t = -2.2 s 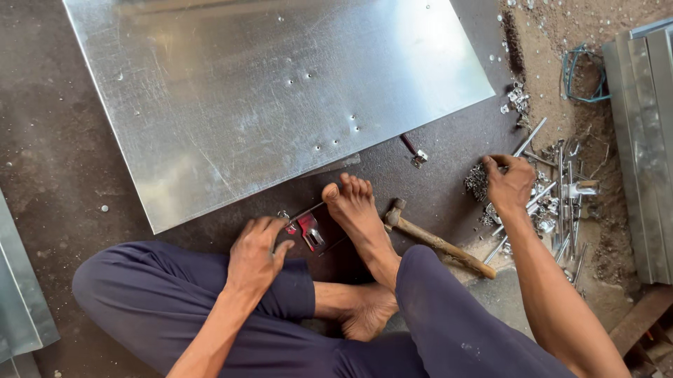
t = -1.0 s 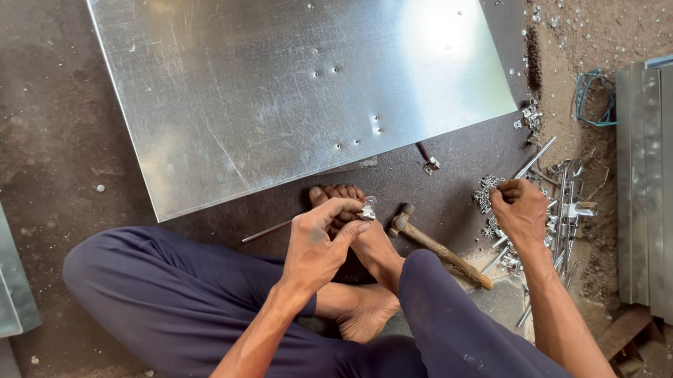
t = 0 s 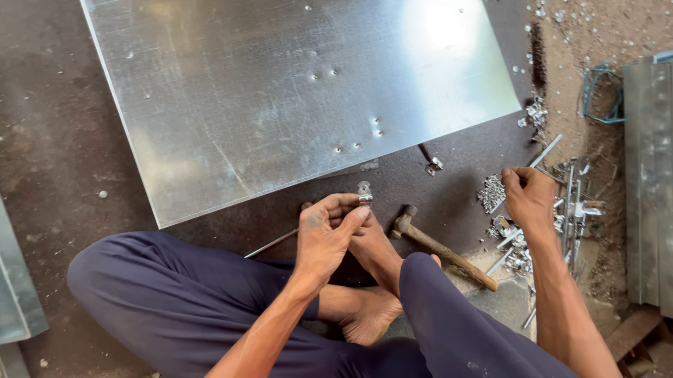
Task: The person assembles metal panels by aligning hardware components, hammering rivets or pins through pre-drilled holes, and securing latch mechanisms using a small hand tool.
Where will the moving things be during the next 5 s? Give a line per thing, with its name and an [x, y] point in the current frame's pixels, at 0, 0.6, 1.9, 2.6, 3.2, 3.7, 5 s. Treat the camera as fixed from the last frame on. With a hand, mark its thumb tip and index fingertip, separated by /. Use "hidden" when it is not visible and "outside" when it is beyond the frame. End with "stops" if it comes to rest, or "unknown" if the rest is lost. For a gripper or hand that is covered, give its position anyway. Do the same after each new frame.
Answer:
galvanized metal door panel: [294, 76] [294, 76] [294, 76] outside [282, 86] [240, 71] [236, 53]
small metal latch hasp: [364, 194] [369, 188] [351, 160] hidden hidden hidden hidden
left hand: [364, 209]/[364, 200] [370, 211]/[372, 196] [340, 169]/[340, 164] [595, 345]/[566, 344] [286, 193]/[303, 166] [292, 158]/[301, 155] [312, 178]/[314, 175]
right hand: [506, 170]/[507, 175] [383, 206]/[383, 197] [365, 157]/[356, 127] outside [387, 169]/[367, 167] [340, 183]/[325, 166] [399, 144]/[406, 143]

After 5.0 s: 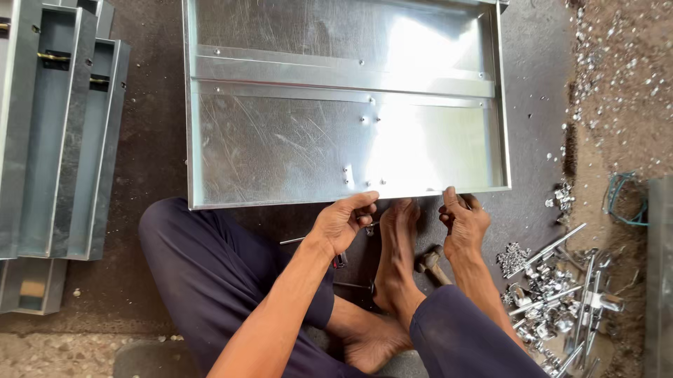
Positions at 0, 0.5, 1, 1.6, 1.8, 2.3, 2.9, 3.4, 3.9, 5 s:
galvanized metal door panel: [345, 92] [368, 84] [361, 90] [361, 99] [363, 101] [357, 80] [388, 88] [403, 97] [398, 96] [407, 97]
wooden-handled hammer: [440, 275] [455, 286] [427, 221] [431, 214] [574, 248] [435, 211] [524, 135] [464, 206] [434, 218] [477, 262]
small shiny latch bracket: [468, 222] [468, 222] [468, 222] [468, 222] [468, 222] [468, 222] [468, 222] [468, 222] [468, 222] [485, 230]
left hand: [371, 197]/[372, 196] [376, 195]/[376, 189] [373, 193]/[373, 186] [371, 195]/[371, 183] [374, 200]/[364, 178] [366, 189]/[370, 180] [400, 188]/[394, 198] [378, 186]/[374, 172] [374, 190]/[368, 174] [474, 230]/[487, 231]
right hand: [447, 190]/[452, 193] [392, 212]/[396, 201] [439, 268]/[431, 267] [429, 232]/[435, 219] [392, 221]/[401, 201] [415, 221]/[431, 210] [470, 180]/[485, 180] [454, 254]/[448, 259] [382, 212]/[385, 196] [523, 256]/[530, 256]

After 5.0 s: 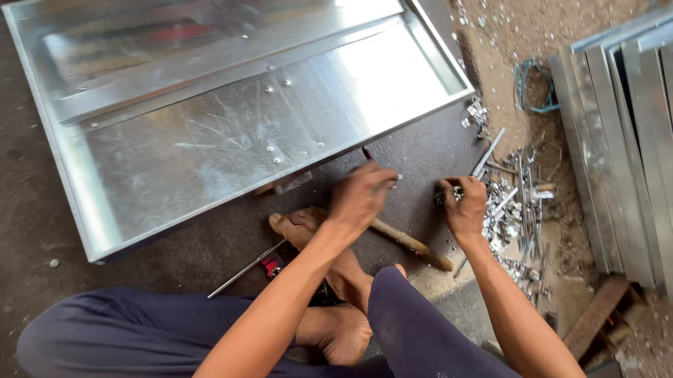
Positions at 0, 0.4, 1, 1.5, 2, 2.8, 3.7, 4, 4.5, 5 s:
galvanized metal door panel: [237, 79] [237, 79] [237, 79] [237, 79] [237, 79] [237, 79] [209, 5] outside outside [263, 158]
small shiny latch bracket: [395, 178] [372, 189] [380, 192] [381, 194] [366, 192] [344, 195] [291, 115] outside outside hidden
left hand: [385, 184]/[396, 179] [370, 193]/[371, 182] [377, 200]/[378, 184] [379, 204]/[378, 188] [369, 204]/[368, 193] [336, 202]/[337, 183] [196, 20]/outside outside outside [292, 252]/[293, 232]
right hand: [442, 183]/[448, 180] [421, 195]/[417, 191] [399, 197]/[401, 190] [388, 198]/[391, 192] [381, 202]/[399, 180] [358, 194]/[356, 189] [303, 123]/[305, 108] outside outside [373, 191]/[359, 209]

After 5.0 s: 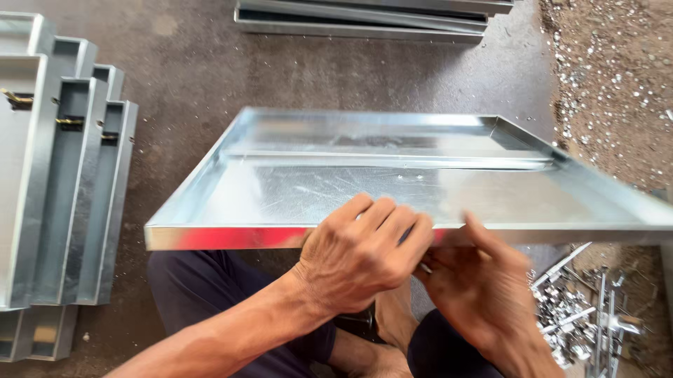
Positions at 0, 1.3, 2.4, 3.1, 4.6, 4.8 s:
galvanized metal door panel: [394, 173] [366, 143] [379, 145] [384, 138] [392, 121] [390, 125]
wooden-handled hammer: [448, 275] [448, 275] [404, 247] [552, 243] hidden [450, 284]
left hand: [404, 232]/[412, 216] [370, 236]/[368, 230] [362, 238]/[366, 237] [361, 236]/[360, 233] [362, 177]/[358, 184] [363, 191]/[357, 201]
right hand: [470, 216]/[452, 229] [428, 226]/[435, 223] [429, 287]/[427, 290] [438, 276]/[438, 274] [379, 215]/[384, 202] [383, 208]/[391, 189]

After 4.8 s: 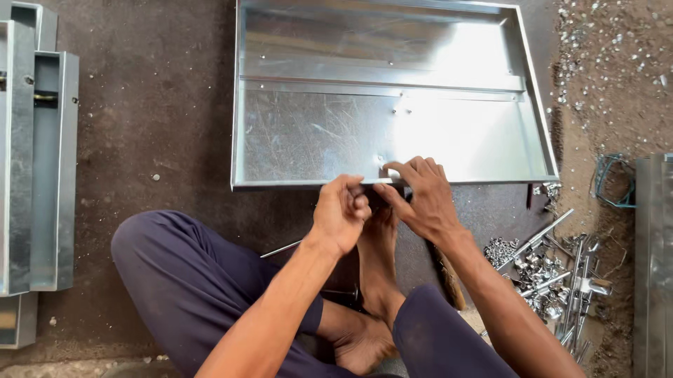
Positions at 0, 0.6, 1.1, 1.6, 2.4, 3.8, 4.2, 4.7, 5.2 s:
galvanized metal door panel: [387, 92] [383, 90] [382, 80] [387, 73] [394, 52] [458, 136] [414, 153] [392, 150] [392, 150]
wooden-handled hammer: [449, 275] [455, 260] [419, 214] [423, 216] [458, 214] [485, 286] [485, 286] [485, 286] hidden
small metal latch hasp: hidden hidden hidden hidden hidden [309, 47] [313, 120] [292, 139] [292, 139]
small shiny latch bracket: hidden hidden hidden hidden hidden [325, 70] [327, 147] [306, 168] [306, 168]
steel latch rod with bracket: [284, 248] [284, 248] [284, 248] [284, 248] [284, 248] [284, 248] [249, 203] [264, 192] [380, 145]
left hand: [357, 172]/[350, 183] [274, 139]/[261, 151] [276, 155]/[249, 155] [280, 154]/[244, 157] [316, 192]/[329, 131] [351, 229]/[350, 212] [269, 188]/[268, 181] [281, 180]/[281, 172] [410, 175]/[410, 169]
right hand: [378, 191]/[388, 169] [431, 276]/[457, 265] [363, 219]/[381, 207] [362, 214]/[378, 204] [422, 211]/[431, 199] [665, 354]/[573, 277] [457, 306]/[451, 288] [538, 245]/[541, 245] [502, 249]/[510, 243]

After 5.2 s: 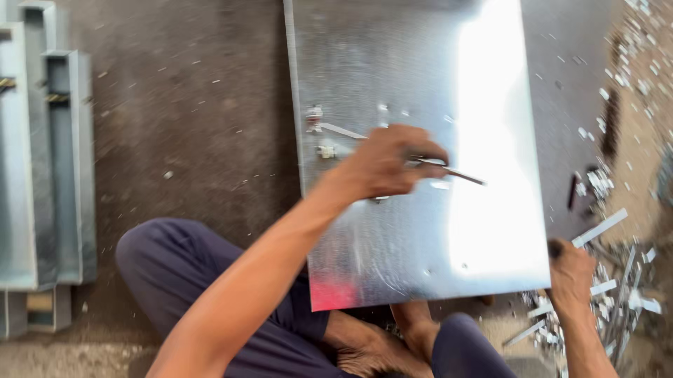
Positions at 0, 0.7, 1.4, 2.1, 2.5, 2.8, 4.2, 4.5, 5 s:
galvanized metal door panel: [421, 142] [421, 142] [421, 142] [421, 142] [421, 142] [421, 142] [418, 155] [404, 134] [417, 87]
steel latch rod with bracket: [405, 155] [351, 116] [349, 115] [344, 115] [350, 116] [342, 116] [452, 318] [445, 304] [456, 226]
left hand: [439, 177]/[440, 169] [377, 120]/[384, 115] [392, 121]/[389, 113] [390, 118]/[393, 111] [389, 118]/[397, 112] [359, 127]/[349, 98] [405, 345]/[426, 343] [362, 209]/[384, 199] [367, 136]/[399, 131]
right hand: [536, 250]/[546, 243] [489, 150]/[491, 150] [400, 106]/[401, 100] [405, 124]/[399, 117] [405, 123]/[429, 101] [402, 128]/[404, 109] [492, 229]/[455, 206] [466, 217]/[428, 204] [392, 245]/[435, 177]

